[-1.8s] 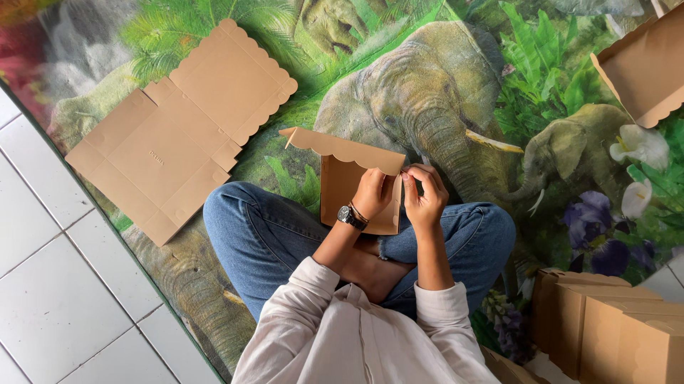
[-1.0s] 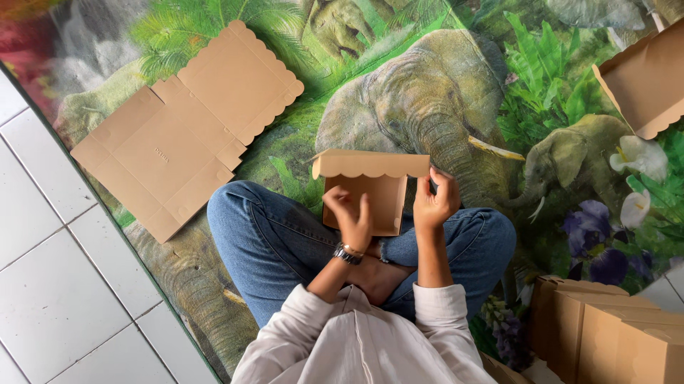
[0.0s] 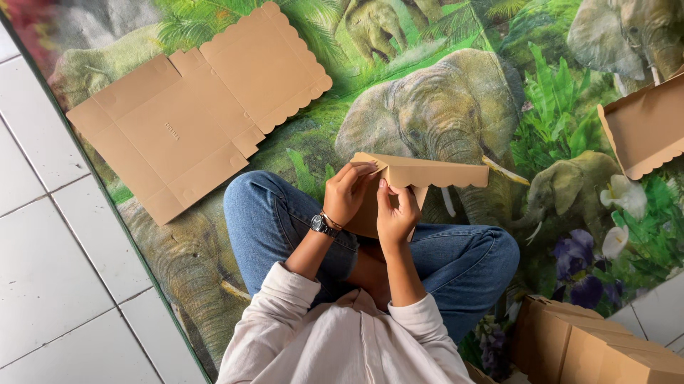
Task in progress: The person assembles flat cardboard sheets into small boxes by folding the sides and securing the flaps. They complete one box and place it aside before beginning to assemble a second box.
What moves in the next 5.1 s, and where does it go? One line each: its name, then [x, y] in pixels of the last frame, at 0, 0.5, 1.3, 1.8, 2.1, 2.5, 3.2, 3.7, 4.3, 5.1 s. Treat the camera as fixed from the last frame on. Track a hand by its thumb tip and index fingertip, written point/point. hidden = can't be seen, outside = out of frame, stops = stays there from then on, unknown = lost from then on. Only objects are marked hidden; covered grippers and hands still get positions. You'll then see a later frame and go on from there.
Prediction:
left hand: [374, 174]/[377, 170] [376, 170]/[376, 168] [375, 174]/[376, 170] [377, 174]/[379, 171] [378, 174]/[384, 171] [381, 175]/[386, 173] [384, 184]/[378, 175] [376, 171]/[373, 179] [365, 152]/[372, 152] [358, 143]/[363, 144]
right hand: [383, 180]/[389, 188] [380, 177]/[386, 182] [384, 182]/[384, 181] [390, 184]/[391, 184] [392, 179]/[395, 178] [392, 182]/[397, 184] [388, 177]/[390, 182] [378, 172]/[383, 165] [390, 214]/[387, 213] [449, 171]/[452, 186]

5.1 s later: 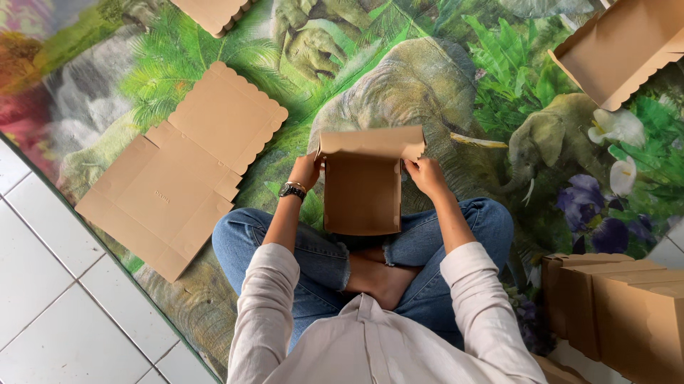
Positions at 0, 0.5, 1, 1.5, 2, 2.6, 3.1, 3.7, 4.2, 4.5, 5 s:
brown cardboard box with scalloped lid: [366, 179] [365, 186] [359, 187] [362, 187] [361, 187] [359, 192] [363, 189] [358, 178] [361, 192] [370, 199] [364, 181]
left hand: [321, 160]/[326, 160] [319, 154]/[329, 150] [312, 146]/[315, 134] [354, 150]/[351, 148] [350, 146]/[347, 146] [335, 183]/[315, 173] [340, 183]/[324, 176] [322, 174]/[312, 166] [312, 176]/[308, 170] [359, 211]/[339, 178] [403, 214]/[381, 181]
right hand: [408, 160]/[416, 173] [417, 156]/[398, 146] [379, 162]/[393, 144] [366, 146]/[367, 146] [372, 148]/[374, 145] [387, 184]/[401, 162] [384, 185]/[396, 164] [405, 181]/[407, 156] [403, 188]/[407, 164] [407, 183]/[411, 161] [405, 176]/[410, 159]

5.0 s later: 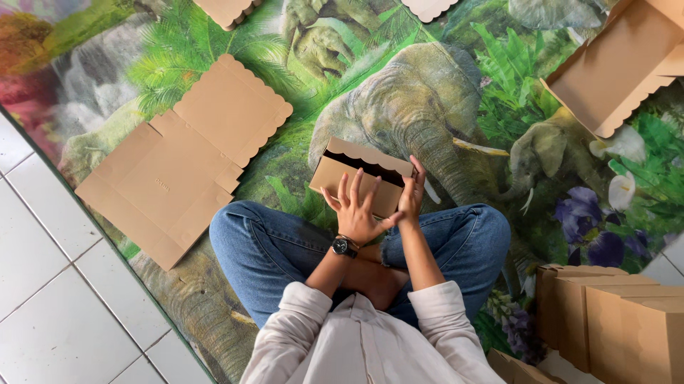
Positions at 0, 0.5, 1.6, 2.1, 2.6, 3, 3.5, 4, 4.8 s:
brown cardboard box with scalloped lid: [363, 177] [360, 173] [352, 182] [354, 176] [357, 185] [355, 185] [360, 164] [323, 160] [331, 165]
left hand: [400, 212]/[380, 178] [399, 203]/[374, 174] [314, 145]/[329, 141] [308, 149]/[321, 144] [343, 174]/[336, 168] [325, 160]/[331, 152] [340, 174]/[324, 153] [283, 162]/[289, 164] [279, 170]/[279, 137]
right hand: [404, 175]/[410, 158] [400, 186]/[404, 167] [356, 228]/[393, 172] [367, 204]/[396, 167] [378, 175]/[385, 173] [398, 172]/[385, 175] [383, 174]/[395, 172] [356, 153]/[356, 150] [392, 187]/[383, 181]

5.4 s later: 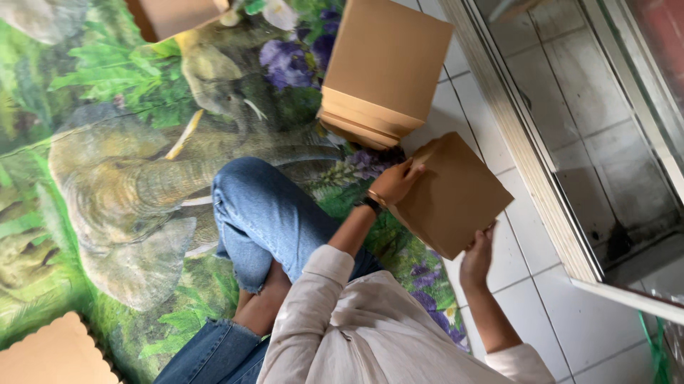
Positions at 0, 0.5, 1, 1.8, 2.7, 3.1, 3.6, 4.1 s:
brown cardboard box with scalloped lid: [451, 194] [482, 295] hidden hidden hidden hidden hidden hidden
flat scalloped cardboard box sheet: [56, 356] [56, 356] [56, 356] [212, 109] [129, 34] [430, 103] [483, 144] [474, 141]
left hand: [428, 167]/[416, 159] [354, 200]/[358, 190] [214, 202]/[195, 194] [207, 186]/[201, 184] [257, 152]/[264, 121] [407, 211]/[422, 200] [418, 219]/[433, 218] [411, 215]/[408, 208]
right hand: [479, 227]/[496, 213] [379, 228]/[375, 219] [235, 181]/[223, 174] [228, 197]/[222, 178] [330, 132]/[320, 99] [455, 211]/[452, 206] [449, 230]/[445, 218] [449, 219]/[446, 212]

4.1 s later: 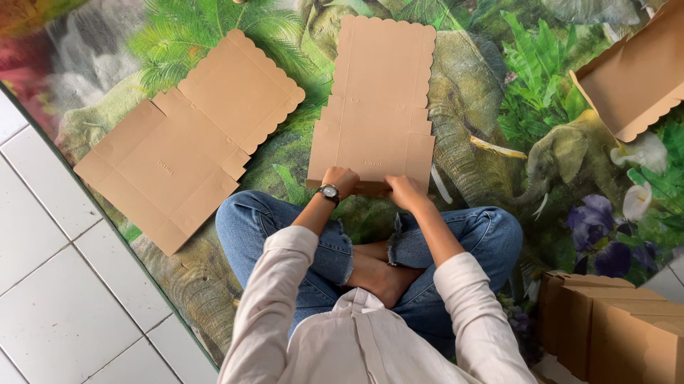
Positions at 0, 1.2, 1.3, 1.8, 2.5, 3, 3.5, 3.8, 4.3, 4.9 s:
flat scalloped cardboard box sheet: [377, 110] [384, 113] [384, 114] [385, 111] [373, 117] [365, 156] [365, 124] [367, 119] [365, 118] [365, 107]
left hand: [357, 194]/[352, 187] [316, 179]/[317, 152] [316, 190]/[320, 152] [349, 199]/[349, 157] [355, 184]/[364, 171] [349, 186]/[352, 183] [277, 126]/[285, 127] [375, 164]/[378, 142] [354, 163]/[354, 142] [351, 150]/[343, 131]
right hand: [390, 194]/[385, 186] [417, 202]/[427, 170] [413, 203]/[422, 169] [373, 203]/[390, 157] [371, 200]/[366, 176] [396, 218]/[384, 215] [381, 120]/[383, 106] [382, 126]/[386, 113] [371, 152]/[375, 133] [375, 146]/[390, 127]

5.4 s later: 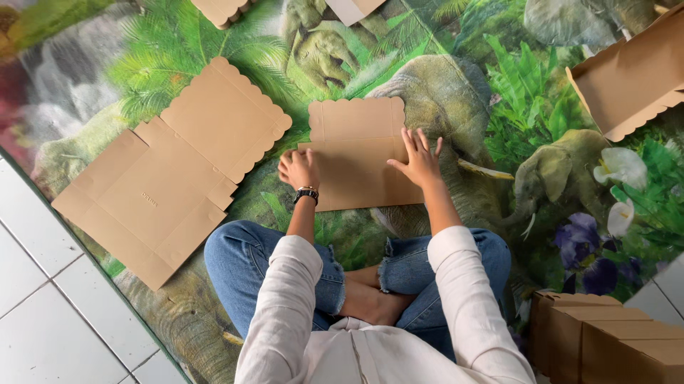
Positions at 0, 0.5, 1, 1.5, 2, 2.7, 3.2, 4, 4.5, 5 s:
flat scalloped cardboard box sheet: [361, 155] [358, 162] [400, 175] [406, 184] [410, 180] stops
left hand: [310, 150]/[303, 154] [380, 194]/[340, 196] [344, 189]/[338, 176] [329, 195]/[318, 168] [322, 213]/[327, 212] [352, 208]/[331, 196] [338, 206]/[321, 195] [311, 201]/[308, 194] [311, 208]/[308, 206] [316, 205]/[298, 189]
right hand: [386, 162]/[402, 128] [411, 186]/[423, 192] [380, 270]/[376, 235] [370, 233]/[366, 215] [370, 226]/[372, 221] [355, 214]/[376, 177] [381, 217]/[401, 170] [336, 225]/[335, 205] [326, 206]/[332, 206] [321, 206]/[334, 188]

